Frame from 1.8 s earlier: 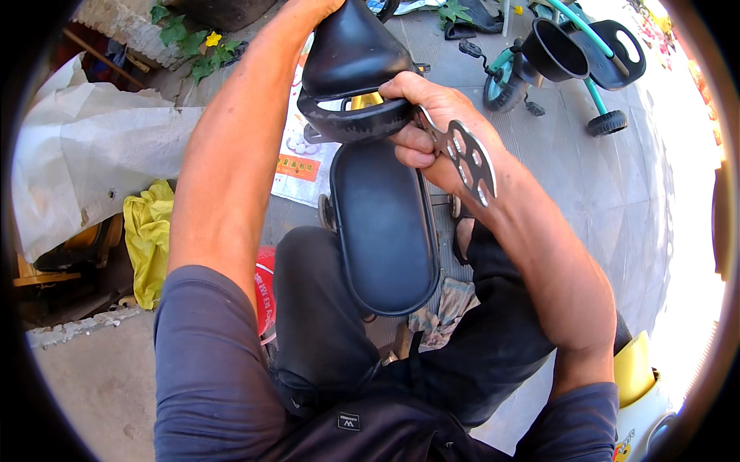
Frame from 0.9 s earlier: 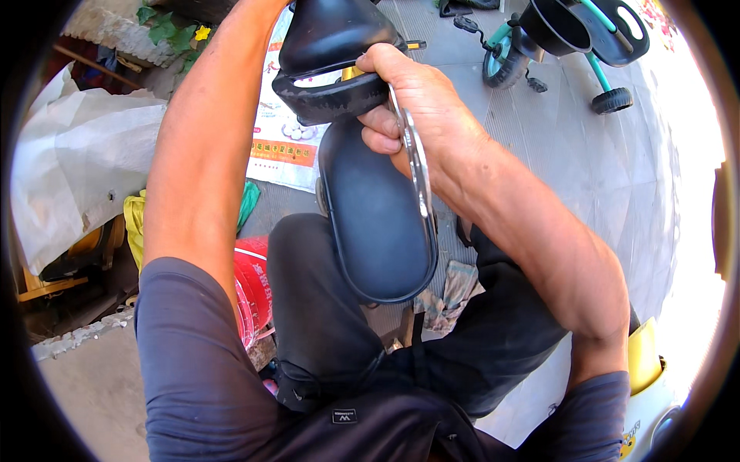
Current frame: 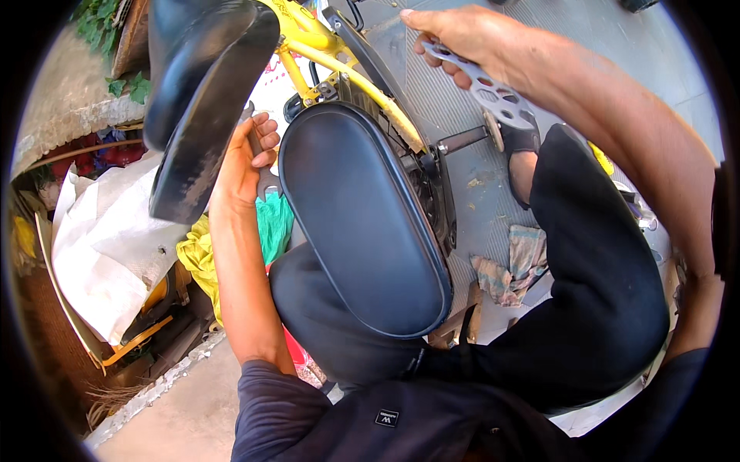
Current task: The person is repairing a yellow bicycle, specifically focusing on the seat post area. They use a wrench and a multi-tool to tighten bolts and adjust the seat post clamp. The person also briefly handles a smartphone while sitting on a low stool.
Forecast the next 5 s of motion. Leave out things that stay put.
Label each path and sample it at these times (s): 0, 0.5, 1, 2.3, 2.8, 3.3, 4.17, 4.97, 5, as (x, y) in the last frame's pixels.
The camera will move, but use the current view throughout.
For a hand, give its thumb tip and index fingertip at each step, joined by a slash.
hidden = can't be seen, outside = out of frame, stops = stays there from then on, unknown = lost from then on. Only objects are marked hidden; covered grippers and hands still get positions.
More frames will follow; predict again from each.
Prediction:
rusty open-ended wrench: (260, 156) (270, 125) (278, 112) (256, 131) (251, 127) (252, 125) (258, 120) (265, 117) (265, 116)
flat silver multi-tool spanner with hex holes: (483, 85) (475, 113) (460, 124) (455, 127) stops
left hand: (248, 115)/(267, 114) (255, 94)/(279, 92) (262, 91)/(285, 84) (243, 91)/(271, 87) (244, 84)/(270, 80) (245, 80)/(271, 76) (252, 70)/(274, 74) (257, 62)/(269, 57) (257, 61)/(270, 56)
right hand: (402, 16)/(425, 52) (434, 75)/(448, 86) (424, 90)/(432, 96) (420, 95)/(426, 101) stops

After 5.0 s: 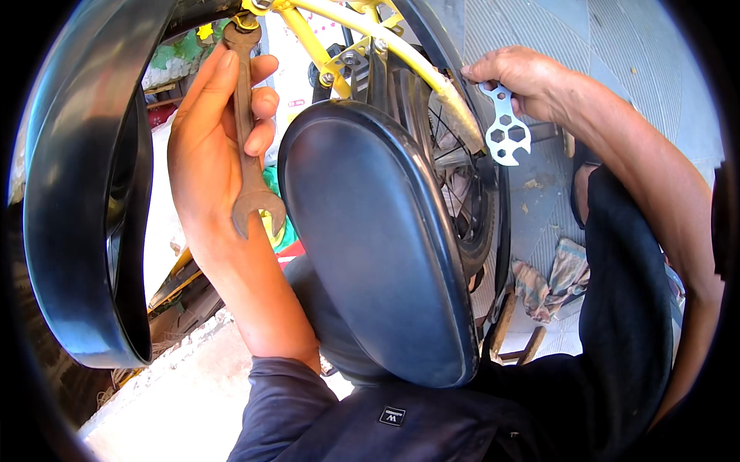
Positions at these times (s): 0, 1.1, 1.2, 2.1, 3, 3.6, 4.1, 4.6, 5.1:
rusty open-ended wrench: (246, 129) (265, 123) (266, 122) (267, 130) (268, 135) (268, 138) (267, 134) stops
flat silver multi-tool spanner with hex holes: (505, 122) (506, 124) (506, 123) outside outside outside outside outside outside
left hand: (219, 61)/(245, 42) (239, 38)/(269, 34) (251, 36)/(280, 37) (264, 44)/(286, 48) (263, 46)/(287, 49) (273, 47)/(285, 45) (269, 46)/(279, 34) (268, 48)/(278, 43) (266, 44)/(285, 50)
right hand: (465, 69)/(468, 81) (467, 70)/(470, 82) (468, 70)/(472, 80) outside outside outside outside outside outside

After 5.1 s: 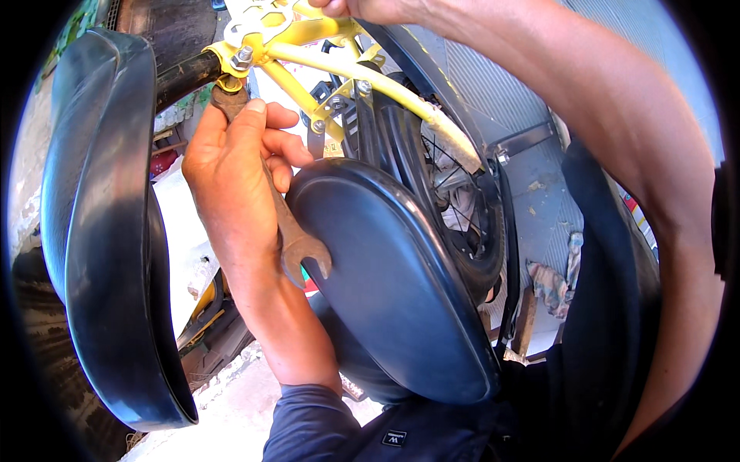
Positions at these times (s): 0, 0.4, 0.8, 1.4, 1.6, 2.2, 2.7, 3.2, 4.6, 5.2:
flat silver multi-tool spanner with hex holes: (268, 21) (285, 45) (274, 48) (276, 42) (280, 42) (230, 30) (225, 37) (232, 43) (235, 51) (235, 43)
left hand: (252, 103)/(272, 106) (253, 105)/(273, 108) (249, 107)/(271, 109) (251, 106)/(268, 109) (251, 107)/(272, 110) (260, 106)/(271, 106) (250, 105)/(275, 117) (251, 107)/(275, 120) (255, 109)/(268, 106) (249, 108)/(271, 107)
right hand: outside (295, 20)/(310, 37) (290, 54)/(305, 56) (298, 54)/(292, 38) (321, 48)/(310, 32) outside (263, 3)/outside (263, 15)/(263, 8) (284, 38)/(254, 25) (286, 73)/(252, 12)

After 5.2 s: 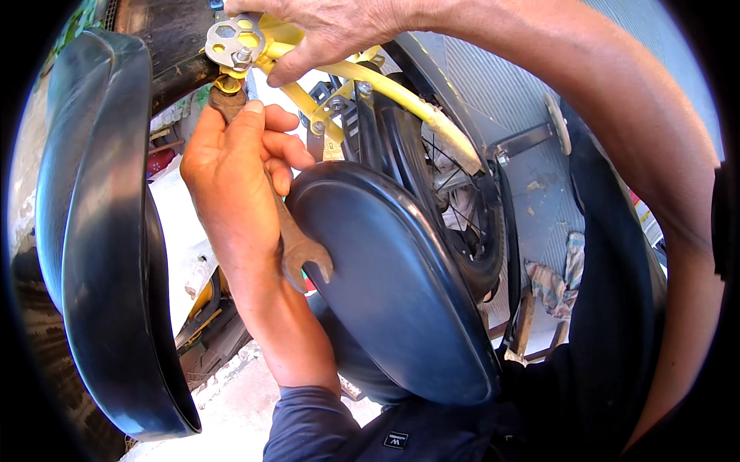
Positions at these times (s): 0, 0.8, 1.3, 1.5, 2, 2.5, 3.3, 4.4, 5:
flat silver multi-tool spanner with hex holes: (236, 38) (236, 42) (238, 42) (238, 42) (238, 45) (242, 44) (246, 41) (255, 36) (259, 36)
right hand: (288, 69)/(254, 7) (294, 63)/(268, 5) (293, 63)/(284, 14) (290, 64)/(283, 17) (288, 63)/(285, 20) (289, 64)/(291, 23) (303, 64)/(298, 18) (302, 73)/(303, 17) (310, 78)/(312, 24)

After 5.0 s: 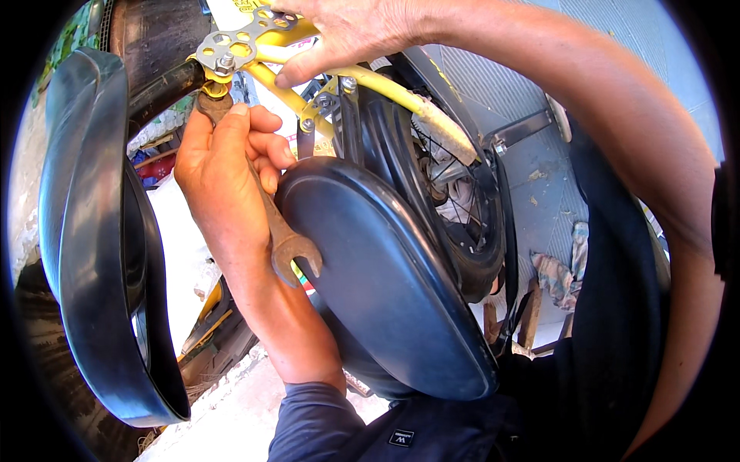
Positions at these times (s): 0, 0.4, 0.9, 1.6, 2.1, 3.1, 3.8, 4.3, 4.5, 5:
rusty open-ended wrench: (261, 188) (262, 189) (261, 187) (264, 189) (264, 190) (264, 191) (265, 189) (267, 190) (265, 190) (242, 194)
flat silver multi-tool spanner with hex holes: (243, 39) (242, 36) (244, 35) (242, 35) (243, 37) (243, 40) (251, 42) (258, 43) (251, 38) (319, 5)
left hand: (236, 106)/(256, 108) (235, 108)/(253, 113) (236, 105)/(254, 107) (238, 105)/(254, 111) (238, 106)/(256, 114) (238, 108)/(258, 112) (236, 106)/(259, 109) (237, 106)/(259, 106) (234, 105)/(255, 103) (219, 120)/(234, 104)
right hand: (295, 76)/(297, 23) (291, 70)/(300, 12) (296, 67)/outside (299, 71)/(290, 13) (299, 70)/(289, 11) (293, 69)/(285, 21) (294, 66)/(300, 34) (288, 68)/(302, 32) (293, 35)/(299, 21) outside

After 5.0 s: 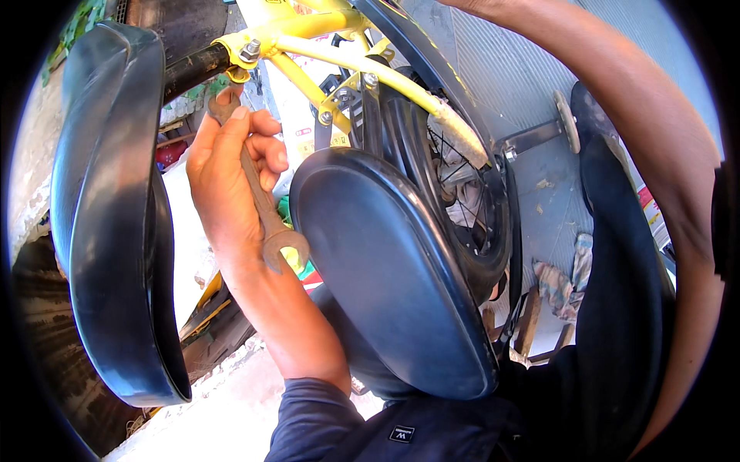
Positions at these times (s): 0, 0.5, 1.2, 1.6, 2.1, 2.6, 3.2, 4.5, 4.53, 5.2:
yellow child's bicycle with black seats: (350, 152) (350, 152) (350, 152) (350, 152) (320, 99) (311, 94) (346, 81) (344, 67) (344, 69) (355, 82)
rusty open-ended wrench: (253, 181) (285, 251) (299, 272) (503, 129) (464, 113) (432, 113) (506, 13) hidden hidden (633, 111)
flat silver multi-tool spanner with hex holes: (341, 5) outside (509, 62) (526, 123) (494, 88) (454, 89) (538, 52) (365, 102) (384, 107) (635, 93)
left hand: (236, 108)/(251, 95) (223, 173)/(248, 164) (302, 300)/(319, 246) (151, 168)/(213, 121) (150, 101)/(178, 84) (149, 111)/(187, 91) (368, 218)/(351, 199) (349, 181)/(327, 167) (347, 182)/(328, 167) (323, 206)/(327, 180)
right hand: outside (498, 4)/(498, 20) (382, 291)/(396, 273) (541, 171)/(512, 192) (514, 143)/(502, 161) (484, 146)/(478, 163) (580, 77)/(512, 108) outside/(361, 132) outside/(370, 149) (654, 124)/(637, 117)

